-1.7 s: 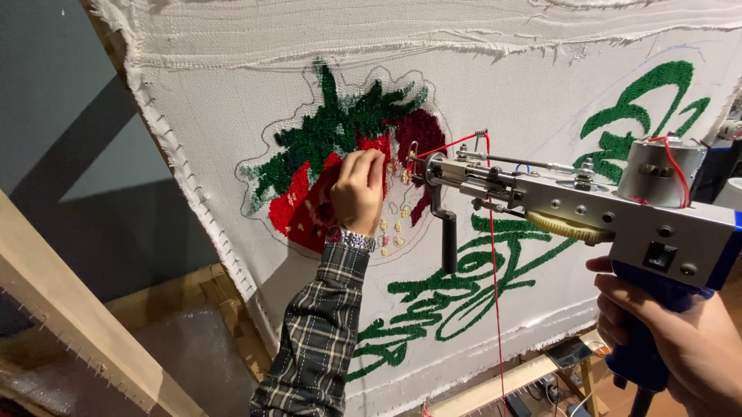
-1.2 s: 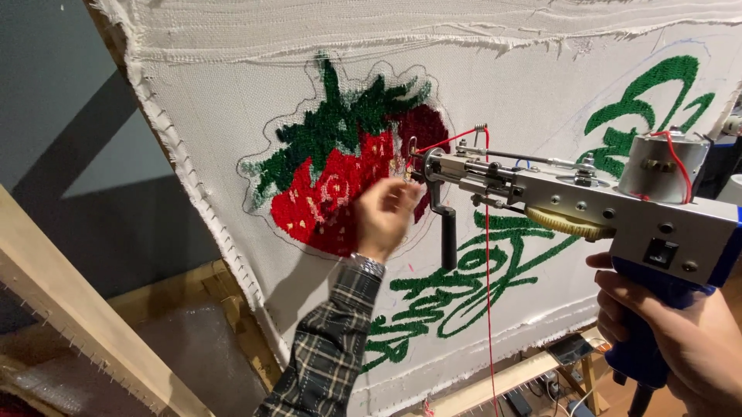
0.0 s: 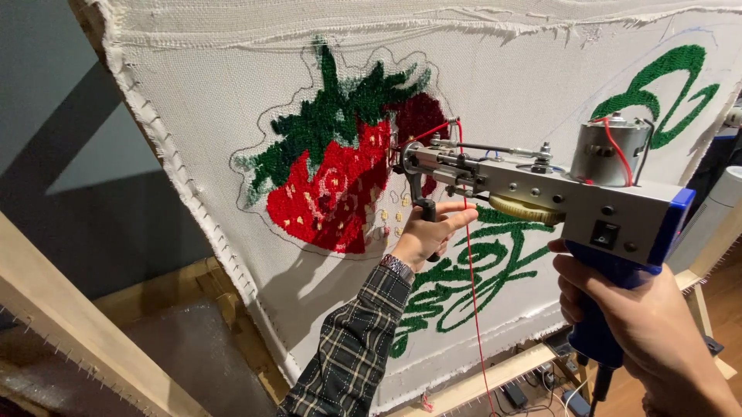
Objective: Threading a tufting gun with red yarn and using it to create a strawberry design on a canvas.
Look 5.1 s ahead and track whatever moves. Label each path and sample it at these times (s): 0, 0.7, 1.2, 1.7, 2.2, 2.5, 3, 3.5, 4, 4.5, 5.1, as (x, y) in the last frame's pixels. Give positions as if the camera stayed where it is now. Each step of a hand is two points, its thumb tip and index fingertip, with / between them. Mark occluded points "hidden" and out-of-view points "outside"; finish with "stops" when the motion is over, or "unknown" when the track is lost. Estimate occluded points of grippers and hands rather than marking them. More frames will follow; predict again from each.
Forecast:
silver and blue tufting gun: (566, 203) (524, 202) (530, 197) (536, 190) (561, 196) (597, 214) (645, 229) (649, 243) (649, 264) (657, 277) (633, 295)
left hand: (472, 213)/(474, 207) (450, 199)/(451, 198) (450, 191)/(454, 187) (453, 185)/(457, 182) (462, 197)/(466, 196) (470, 213)/(477, 210) (391, 146)/(386, 131) (386, 162)/(386, 162) (384, 141)/(381, 135) (391, 147)/(388, 138) (443, 256)/(450, 244)
right hand: (558, 260)/(551, 250) (508, 260)/(509, 263) (509, 246)/(502, 237) (515, 241)/(516, 247) (536, 242)/(537, 245) (585, 255)/(568, 258) (652, 282)/(616, 279) (651, 295)/(613, 293) (647, 316)/(615, 313) (655, 326)/(617, 319) (657, 349)/(615, 335)

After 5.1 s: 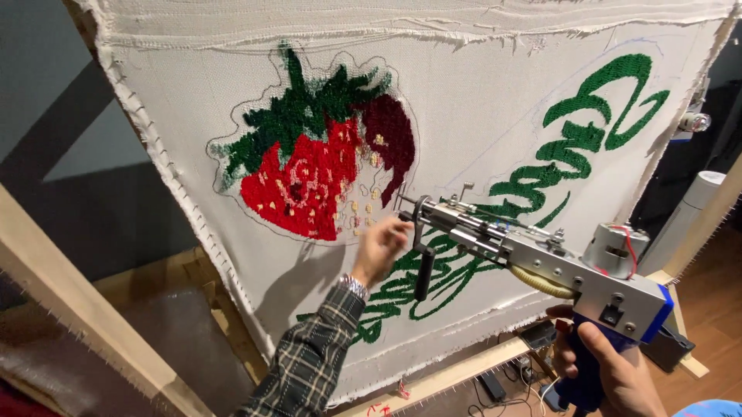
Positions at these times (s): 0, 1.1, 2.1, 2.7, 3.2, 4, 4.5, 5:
silver and blue tufting gun: (568, 276) outside outside outside outside outside outside outside
left hand: (402, 238)/(414, 231) outside outside outside outside outside outside outside
right hand: (583, 321)/(554, 312) outside/(584, 413) outside outside outside outside outside outside

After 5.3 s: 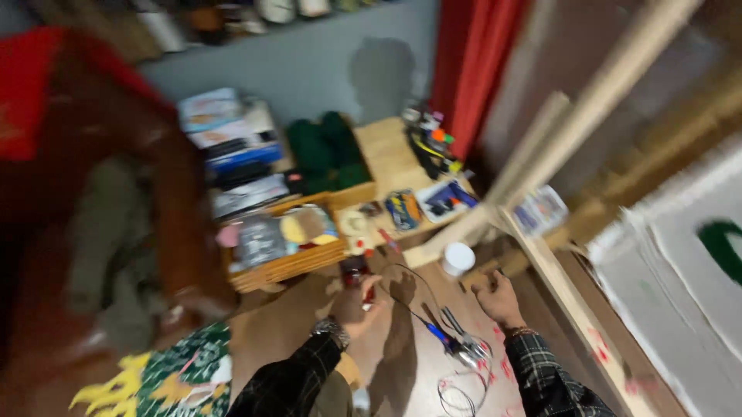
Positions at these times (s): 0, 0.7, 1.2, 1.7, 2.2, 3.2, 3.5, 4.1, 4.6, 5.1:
left hand: (381, 303)/(379, 276) (43, 368)/(36, 366) outside outside outside outside outside outside outside outside
right hand: (472, 286)/(482, 273) (230, 208)/(234, 200) outside outside outside outside outside outside outside outside

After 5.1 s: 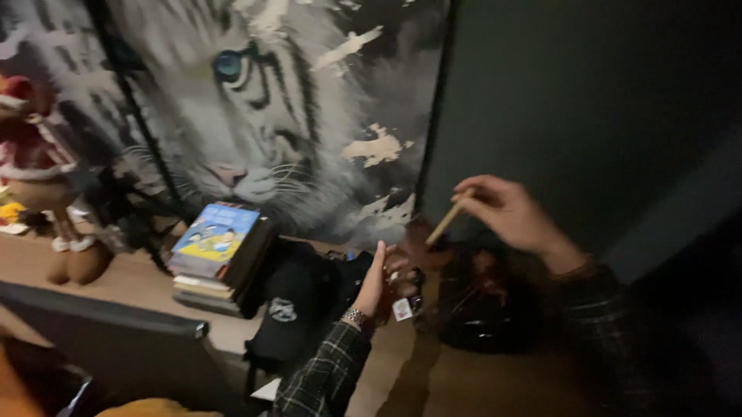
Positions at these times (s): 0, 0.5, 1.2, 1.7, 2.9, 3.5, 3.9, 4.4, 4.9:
wooden yarn holder with spindle: (427, 246) (307, 328) (345, 360) (276, 415) hidden hidden hidden hidden hidden
left hand: (382, 239)/(397, 245) (273, 300)/(324, 296) (321, 338)/(343, 332) (227, 404)/(275, 379) unknown
right hand: (461, 204)/(453, 189) (290, 343)/(306, 313) (525, 380)/(543, 368) (457, 372)/(460, 362) unknown

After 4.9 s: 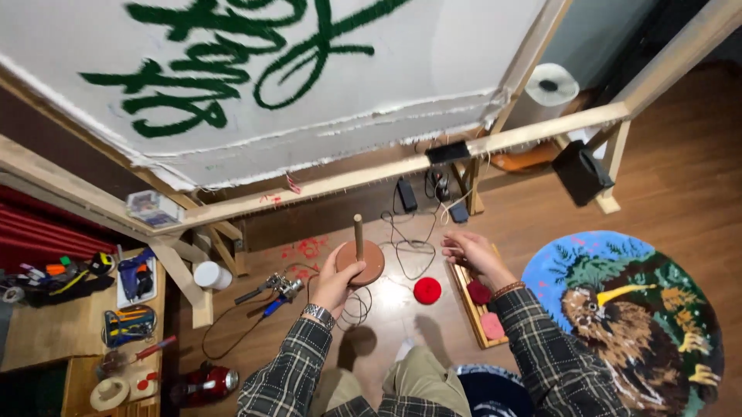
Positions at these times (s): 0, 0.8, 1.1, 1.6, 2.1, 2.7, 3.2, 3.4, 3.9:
ball of bright red yarn: (427, 291) (427, 291) (427, 290) (425, 285) (436, 248) (411, 230) (376, 248) (377, 243) (390, 226)
wooden yarn holder with spindle: (359, 261) (382, 273) (379, 270) (368, 271) (378, 246) (370, 245) (387, 238) (383, 232) (392, 206)
left hand: (369, 262)/(348, 241) (383, 272)/(380, 268) (378, 267)/(379, 266) (361, 267)/(368, 263) (372, 244)/(374, 231) (366, 243)/(361, 230) (360, 247)/(373, 240) (360, 243)/(373, 238) (374, 230)/(386, 227)
right hand: (445, 233)/(444, 236) (453, 290)/(458, 290) (433, 289)/(447, 286) (431, 285)/(432, 274) (431, 244)/(422, 225) (422, 224)/(413, 208) (390, 256)/(385, 224) (392, 263)/(392, 220) (396, 252)/(396, 222)

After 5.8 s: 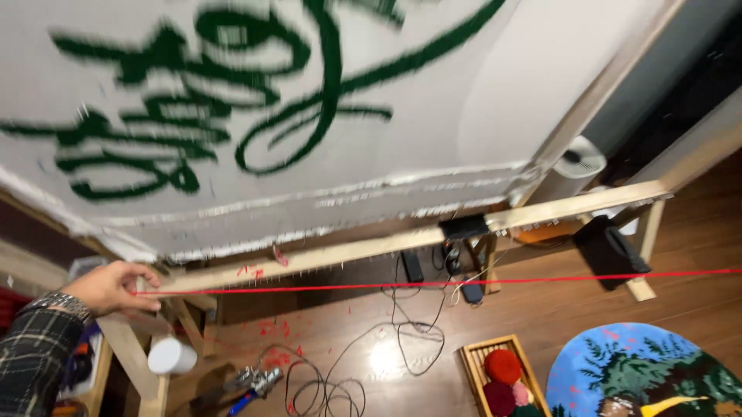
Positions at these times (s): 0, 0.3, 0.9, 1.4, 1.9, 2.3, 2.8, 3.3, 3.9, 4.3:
left hand: (164, 308)/(162, 291) (259, 199)/(259, 184) unknown

